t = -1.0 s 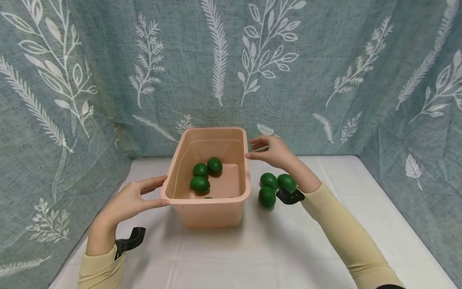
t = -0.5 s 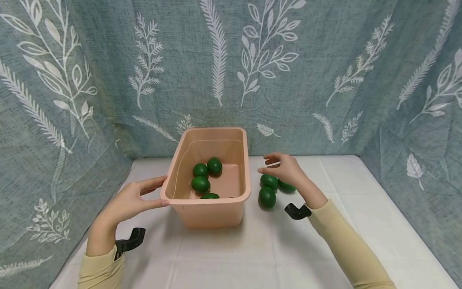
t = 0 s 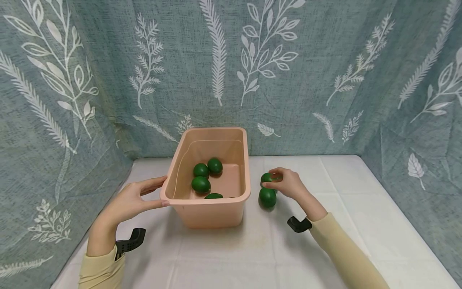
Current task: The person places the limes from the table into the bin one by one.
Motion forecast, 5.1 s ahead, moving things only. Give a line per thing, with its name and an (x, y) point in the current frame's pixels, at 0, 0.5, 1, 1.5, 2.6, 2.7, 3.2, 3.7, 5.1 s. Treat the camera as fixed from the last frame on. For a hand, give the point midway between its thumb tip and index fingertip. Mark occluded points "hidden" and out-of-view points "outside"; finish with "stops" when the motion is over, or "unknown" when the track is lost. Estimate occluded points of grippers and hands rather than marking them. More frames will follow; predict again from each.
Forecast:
green lime: (267, 197) (267, 197) (267, 197) (267, 198) (272, 194) (273, 193) (274, 186) (275, 172) (250, 146)
right hand: (256, 177) (259, 187) (259, 195) (259, 195) (264, 193) (264, 191) (265, 184) (266, 171) (241, 147)

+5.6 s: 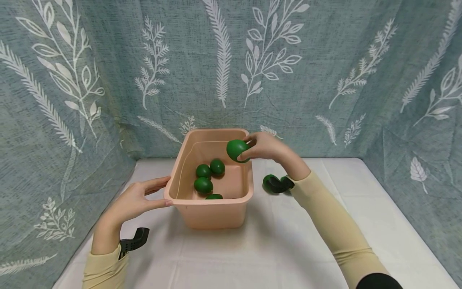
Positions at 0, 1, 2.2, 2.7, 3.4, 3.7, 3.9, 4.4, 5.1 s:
green lime: (238, 151) (230, 175) stops
green lime: (288, 183) (288, 183) (288, 183) (288, 183) (289, 184) (290, 185) (291, 185) (294, 186) (293, 169)
right hand: (230, 151) (234, 147) (277, 167) (280, 176) (278, 181) (279, 181) (279, 181) (282, 182) (282, 167)

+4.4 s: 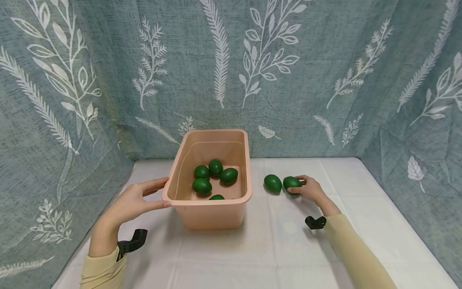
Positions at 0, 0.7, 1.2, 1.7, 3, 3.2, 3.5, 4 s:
green lime: (292, 185) (291, 170) (281, 156) (269, 148) (226, 153) (224, 190) stops
right hand: (281, 182) (280, 167) (270, 155) (258, 147) (217, 151) (218, 152) (229, 152) (249, 158)

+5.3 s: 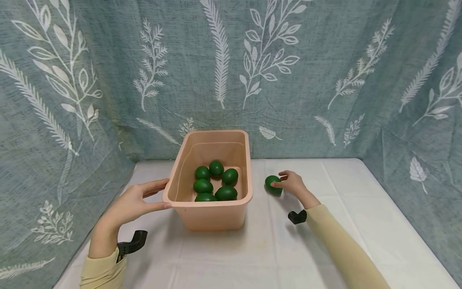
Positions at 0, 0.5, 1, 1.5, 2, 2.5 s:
green lime: (273, 185) (274, 185) (276, 173) (270, 158) (253, 148) (232, 147)
right hand: (265, 178) (262, 179) (264, 169) (258, 153) (241, 144) (221, 139)

